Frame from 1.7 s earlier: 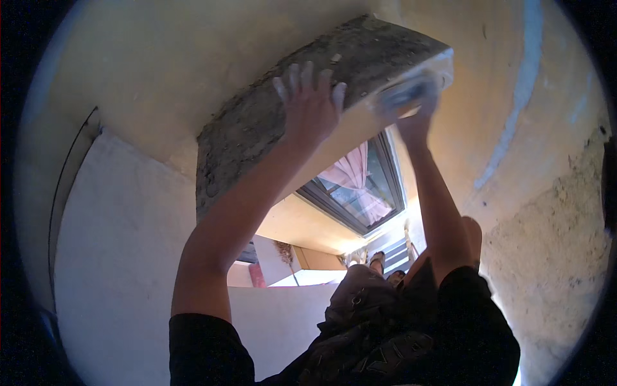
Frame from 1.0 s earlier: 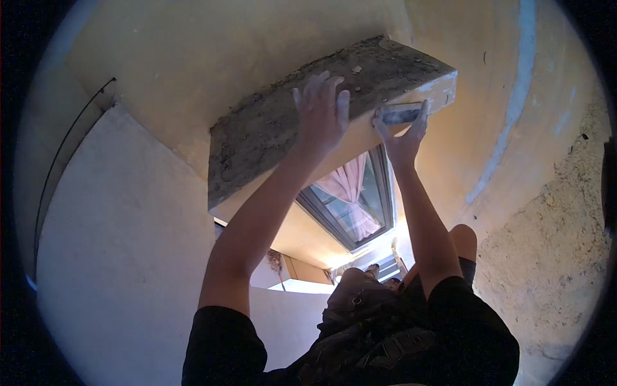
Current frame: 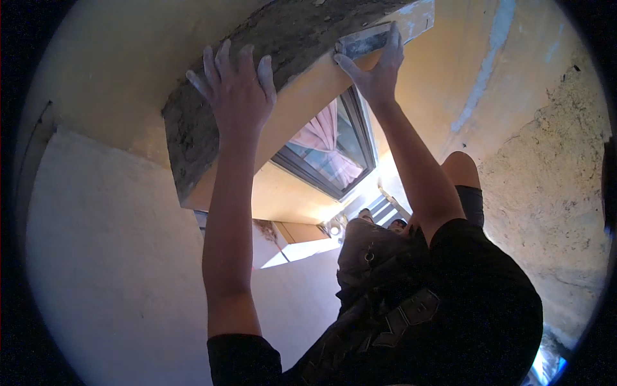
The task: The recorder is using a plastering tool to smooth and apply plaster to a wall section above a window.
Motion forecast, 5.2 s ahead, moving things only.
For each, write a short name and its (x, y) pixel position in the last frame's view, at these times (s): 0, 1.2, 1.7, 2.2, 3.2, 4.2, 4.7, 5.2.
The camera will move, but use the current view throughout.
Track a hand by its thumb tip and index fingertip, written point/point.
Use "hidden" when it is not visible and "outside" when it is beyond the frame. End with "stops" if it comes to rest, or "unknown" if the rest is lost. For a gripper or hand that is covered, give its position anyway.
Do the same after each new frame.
gray rectangular sanding block: (367, 41) (349, 51) (308, 80) (409, 148) (402, 153) (404, 157) (397, 142) (383, 114)
left hand: (264, 64)/(246, 52) (264, 55)/(245, 48) (252, 62)/(232, 50) (264, 58)/(249, 46) (382, 76)/(380, 43) (407, 78)/(405, 48) (251, 66)/(241, 51) (249, 73)/(233, 66)
right hand: (333, 62)/(389, 26) (317, 76)/(362, 30) (303, 95)/(328, 49) (393, 155)/(425, 129) (386, 165)/(419, 134) (389, 170)/(420, 139) (381, 161)/(411, 125) (388, 142)/(402, 88)

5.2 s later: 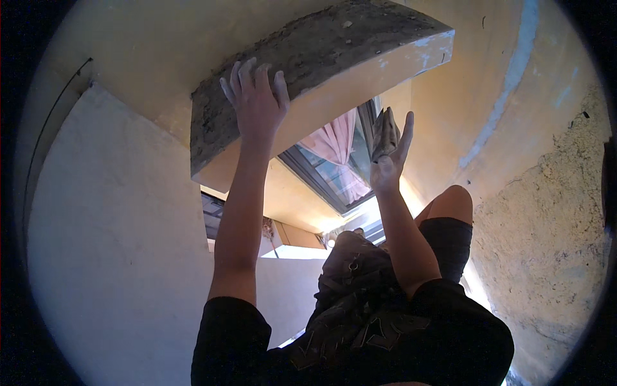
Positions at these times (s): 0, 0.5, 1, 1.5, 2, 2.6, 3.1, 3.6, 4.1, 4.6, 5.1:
gray rectangular sanding block: (386, 134) (396, 138) (395, 139) (390, 145) (393, 141) (383, 137) (364, 104) (362, 107) (342, 99) (392, 68) (339, 90)
left hand: (277, 76)/(265, 67) (356, 135)/(363, 112) (382, 155)/(393, 134) (383, 162)/(385, 124) (379, 159)/(385, 124) (313, 97)/(301, 62) (265, 78)/(250, 63) (259, 76)/(245, 67) (255, 77)/(244, 74) (257, 75)/(246, 75) (251, 75)/(244, 78)
right hand: (382, 158)/(410, 114) (424, 147)/(398, 119) (427, 150)/(380, 121) (420, 147)/(380, 118) (424, 145)/(373, 125) (362, 154)/(383, 123) (328, 124)/(361, 89) (339, 128)/(364, 91) (330, 105)/(364, 73) (357, 79)/(394, 57) (320, 107)/(345, 67)

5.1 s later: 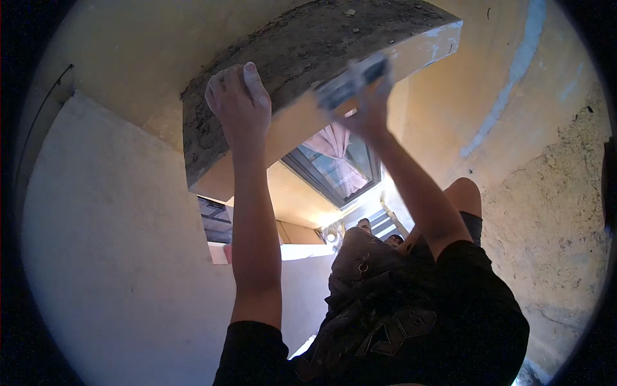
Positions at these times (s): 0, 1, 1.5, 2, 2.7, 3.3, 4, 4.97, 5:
gray rectangular sanding block: (353, 82) (358, 76) (338, 95) (402, 59) (401, 72) (403, 84) (363, 100) (352, 91) (358, 86)
left hand: (255, 66)/(247, 69) (250, 68)/(236, 69) (260, 64)/(243, 68) (258, 63)/(246, 65) (270, 62)/(250, 61) (253, 69)/(233, 68) (260, 66)/(238, 65) (261, 68)/(235, 68) (258, 70)/(234, 71)
right hand: (330, 101)/(361, 58) (324, 99)/(358, 55) (312, 115)/(338, 68) (351, 81)/(391, 48) (364, 87)/(407, 60) (361, 97)/(397, 73) (332, 114)/(365, 82) (359, 89)/(388, 59) (356, 93)/(383, 59)

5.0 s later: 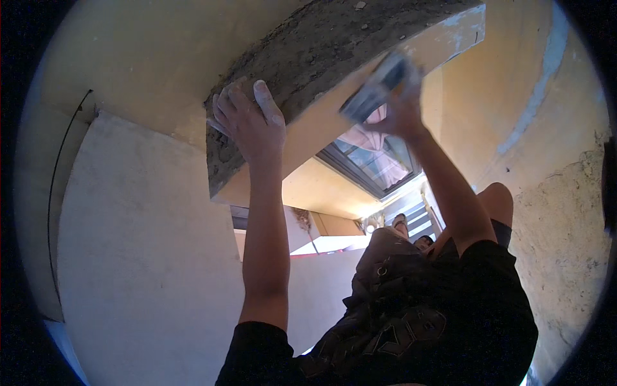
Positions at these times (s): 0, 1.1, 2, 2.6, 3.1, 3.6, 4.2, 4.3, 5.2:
gray rectangular sanding block: (374, 87) (349, 176) (441, 186) (441, 191) (436, 193) (434, 193) (441, 133) (430, 111) (391, 98)
left hand: (261, 85)/(240, 85) (262, 83)/(239, 86) (407, 98)/(416, 68) (419, 87)/(418, 52) (363, 125)/(340, 97) (420, 114)/(389, 81) (267, 82)/(248, 71) (256, 90)/(238, 89) (260, 88)/(237, 90)
right hand: (373, 93)/(398, 55) (343, 203)/(335, 173) (420, 205)/(449, 169) (420, 208)/(450, 173) (420, 209)/(443, 175) (418, 208)/(441, 173) (419, 148)/(461, 116) (403, 127)/(452, 93) (367, 112)/(410, 78)

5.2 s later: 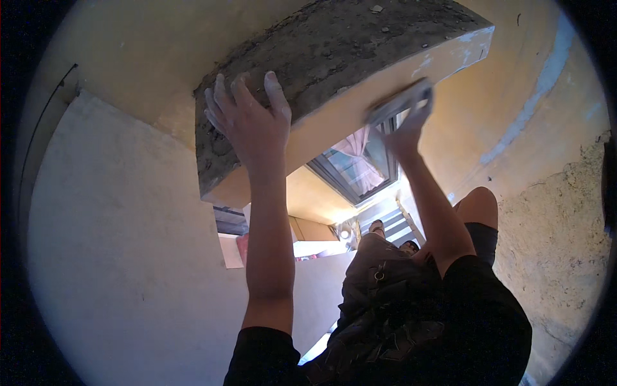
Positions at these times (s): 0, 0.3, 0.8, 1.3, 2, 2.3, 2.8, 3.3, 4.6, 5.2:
gray rectangular sanding block: (398, 102) (402, 94) (378, 108) (369, 112) (365, 120) (368, 107) (414, 74) (357, 98) (407, 81) (415, 73)
left hand: (272, 76)/(244, 76) (274, 74)/(238, 68) (266, 77)/(220, 73) (268, 71)/(222, 68) (263, 72)/(228, 72) (261, 71)/(225, 72) (266, 68)/(230, 69) (256, 76)/(218, 80) (268, 71)/(237, 70) (270, 75)/(242, 73)
right hand: (371, 114)/(419, 85) (369, 110)/(424, 78) (354, 126)/(392, 84) (348, 127)/(377, 103) (346, 139)/(366, 112) (345, 134)/(366, 106) (375, 97)/(406, 71) (335, 125)/(360, 91) (372, 111)/(403, 76) (376, 93)/(409, 66)

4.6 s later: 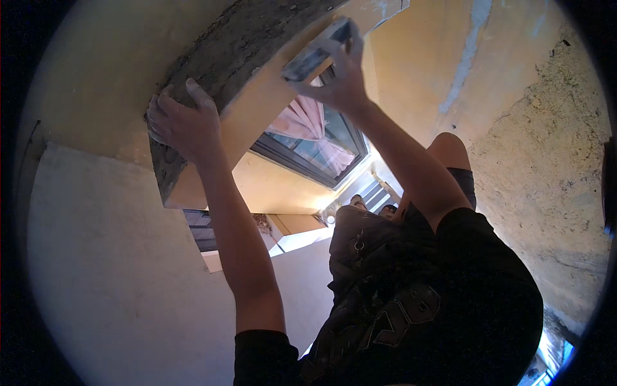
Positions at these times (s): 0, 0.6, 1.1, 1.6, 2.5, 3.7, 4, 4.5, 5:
gray rectangular sanding block: (317, 51) (325, 42) (305, 60) (309, 51) (345, 45) (299, 83) (301, 63) (371, 80) (381, 141)
left hand: (192, 84)/(166, 92) (193, 87)/(171, 92) (195, 89)/(172, 93) (198, 84)/(176, 87) (203, 82)/(179, 85) (193, 91)/(168, 96) (196, 90)/(171, 94) (197, 85)/(169, 90) (351, 113)/(332, 95)
right hand: (293, 89)/(311, 48) (293, 72)/(318, 37) (282, 88)/(297, 57) (282, 72)/(310, 40) (308, 76)/(333, 46) (283, 108)/(298, 76) (285, 84)/(305, 53) (350, 92)/(372, 72) (368, 150)/(382, 134)

